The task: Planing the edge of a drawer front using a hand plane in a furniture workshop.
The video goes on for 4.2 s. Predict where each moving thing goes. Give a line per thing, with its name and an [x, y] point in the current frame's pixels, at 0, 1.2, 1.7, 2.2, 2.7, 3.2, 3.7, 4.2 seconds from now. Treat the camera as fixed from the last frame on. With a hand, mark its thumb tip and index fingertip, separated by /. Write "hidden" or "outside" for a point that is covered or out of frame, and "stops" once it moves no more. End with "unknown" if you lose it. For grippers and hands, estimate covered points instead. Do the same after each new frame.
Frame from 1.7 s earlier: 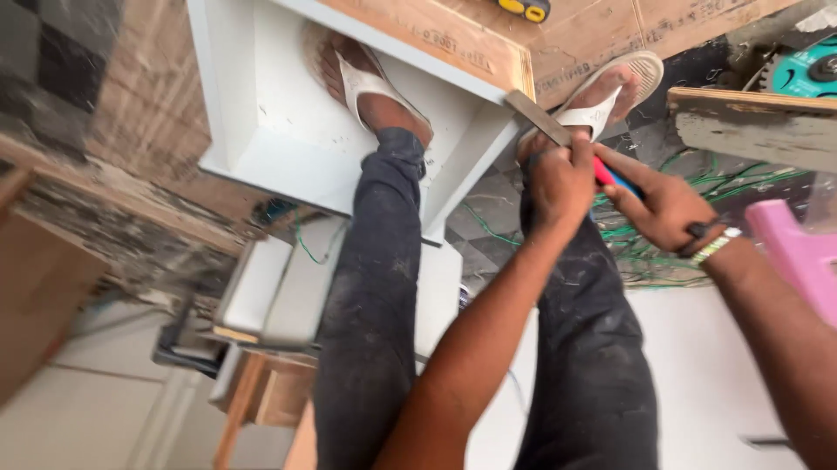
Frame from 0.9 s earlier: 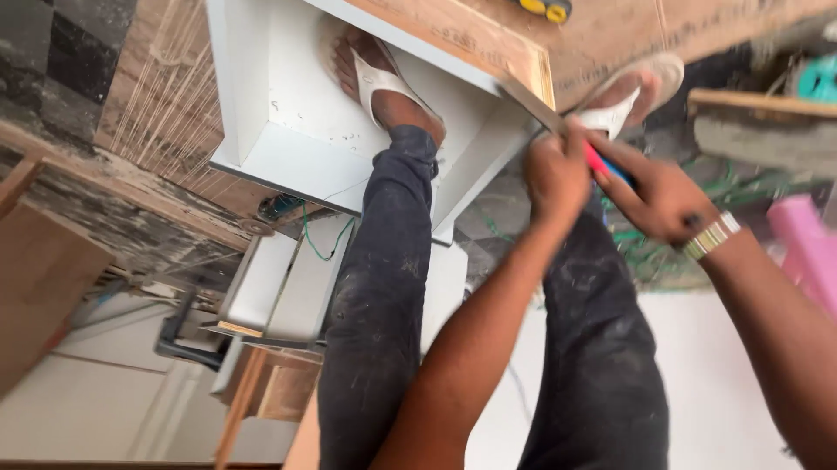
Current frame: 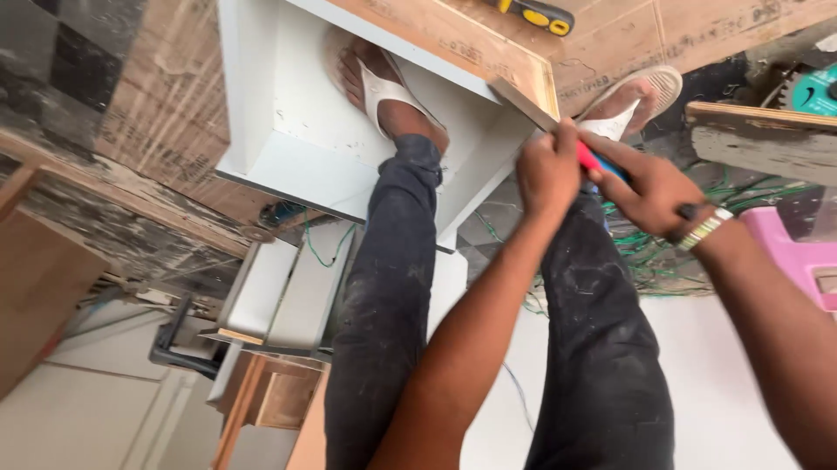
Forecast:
chisel with blue and red handle: [565, 138] [512, 111] [524, 126] [471, 92] [510, 121] [503, 114] [491, 102] [485, 104]
left hand: [569, 118]/[572, 149] [512, 90]/[525, 123] [527, 103]/[536, 137] [472, 71]/[489, 105] [510, 97]/[523, 129] [505, 90]/[515, 123] [497, 90]/[509, 120] [486, 87]/[497, 121]
right hand: [601, 181]/[588, 130] [536, 152]/[529, 102] [560, 168]/[549, 117] [498, 130]/[491, 90] [546, 162]/[538, 110] [530, 155]/[521, 106] [526, 146]/[515, 98] [516, 140]/[509, 94]

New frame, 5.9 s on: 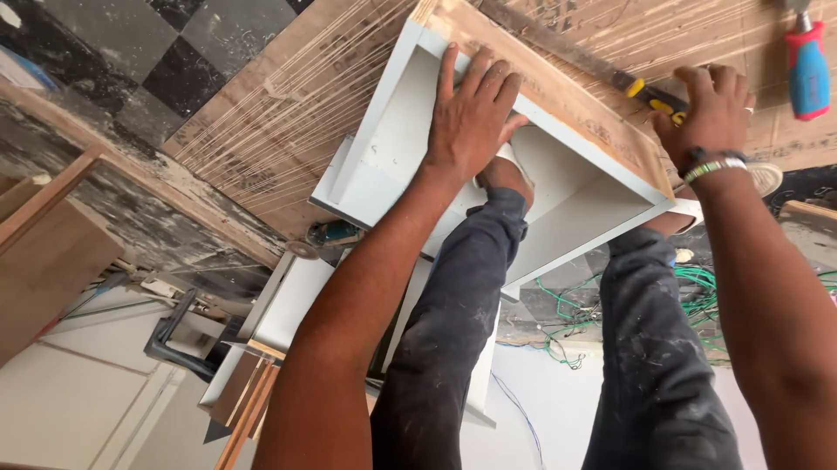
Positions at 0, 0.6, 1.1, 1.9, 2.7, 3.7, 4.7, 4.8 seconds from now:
metal file with yellow and black handle: [602, 70] [552, 166] [451, 105] [464, 118] [476, 99] [516, 138] [546, 162] [561, 163]
left hand: [523, 121]/[517, 74] [548, 86]/[512, 27] unknown
right hand: [667, 115]/[693, 78] [603, 212]/[598, 166] [515, 194]/[506, 138] [503, 172]/[495, 125] [528, 183]/[516, 132] [566, 180]/[559, 145] [593, 198]/[594, 179] [602, 222]/[597, 181]

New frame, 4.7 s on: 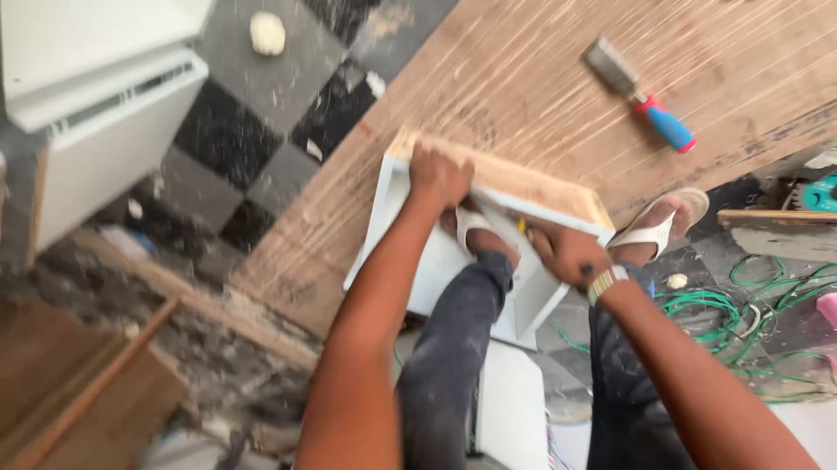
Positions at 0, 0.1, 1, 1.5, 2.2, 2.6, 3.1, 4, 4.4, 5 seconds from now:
metal file with yellow and black handle: [497, 210] [504, 207] [533, 216] [806, 112] [594, 259] stops
white drawer with plain grey front: [473, 242] [473, 242] [473, 242] [468, 227] [461, 231] [475, 227] [506, 247] [539, 245] [533, 243] [531, 263]
left hand: [467, 157]/[443, 155] [467, 159]/[443, 150] [494, 161]/[463, 145] [491, 190]/[479, 184] [572, 301]/[548, 292] [528, 337]/[503, 309] [502, 325]/[502, 308] stops
right hand: [532, 225]/[532, 213] [535, 237]/[527, 212] [568, 233]/[559, 213] [760, 161]/[795, 121] [671, 272]/[671, 252] [636, 334]/[637, 321] [617, 298]/[627, 280] [702, 296]/[700, 277] [647, 296]/[650, 284] [640, 291]/[648, 300]

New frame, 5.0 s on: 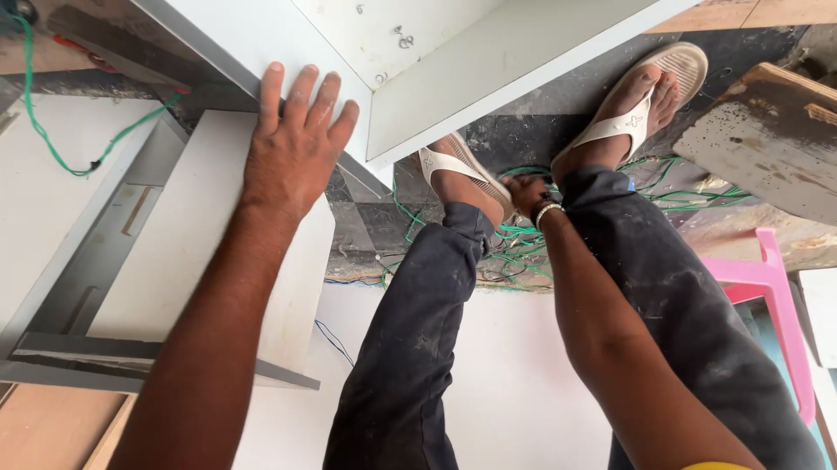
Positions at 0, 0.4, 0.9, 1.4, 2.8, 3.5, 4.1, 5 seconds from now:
white drawer with plain grey front: [412, 52] [441, 24] [426, 2] outside hidden hidden hidden hidden
left hand: [318, 131]/[344, 99] [326, 127]/[337, 99] [346, 146]/[341, 139] [241, 250]/[233, 228] unknown
right hand: [506, 172]/[508, 185] [515, 150]/[531, 105] [475, 123]/[448, 75] [451, 180]/[432, 128] unknown

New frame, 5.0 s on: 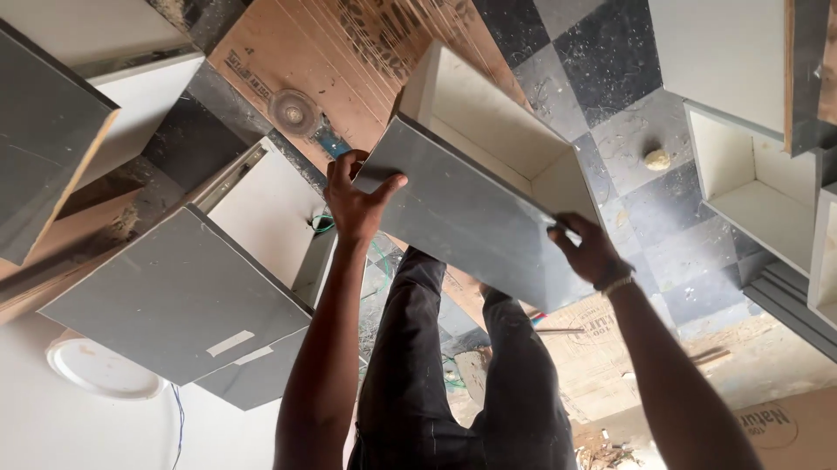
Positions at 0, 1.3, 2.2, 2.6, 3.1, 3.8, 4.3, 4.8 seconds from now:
white drawer with plain grey front: [477, 189] [492, 139] [304, 447] outside outside outside outside outside
left hand: [405, 180]/[367, 159] [411, 82]/[365, 73] outside/[281, 459] outside outside outside outside outside
right hand: [551, 236]/[556, 222] [622, 195]/[646, 185] outside [340, 45]/[355, 16] outside/[50, 352] outside outside/[160, 454] outside

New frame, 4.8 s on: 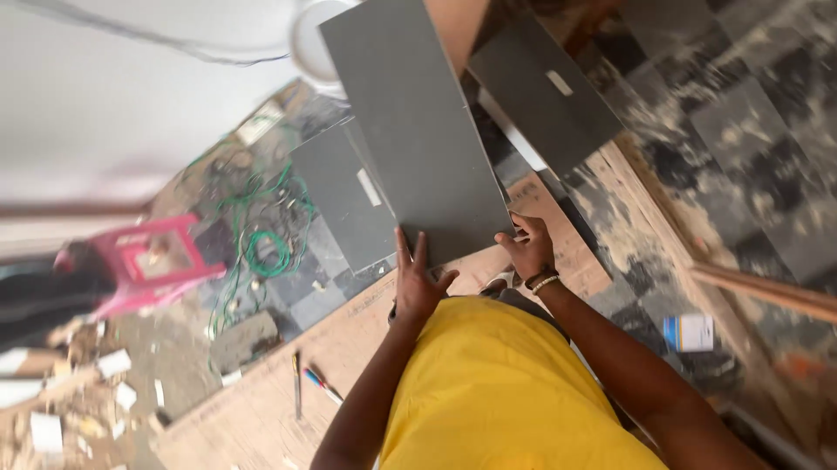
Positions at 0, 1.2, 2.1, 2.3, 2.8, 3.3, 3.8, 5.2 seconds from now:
white drawer with plain grey front: [416, 131] [464, 147] hidden hidden hidden hidden hidden hidden
left hand: [448, 264]/[412, 227] [533, 233]/[556, 231] outside outside outside outside outside outside
right hand: [498, 235]/[510, 213] outside outside outside outside [472, 462]/[458, 445] [483, 468]/[473, 451] [538, 364]/[529, 349]

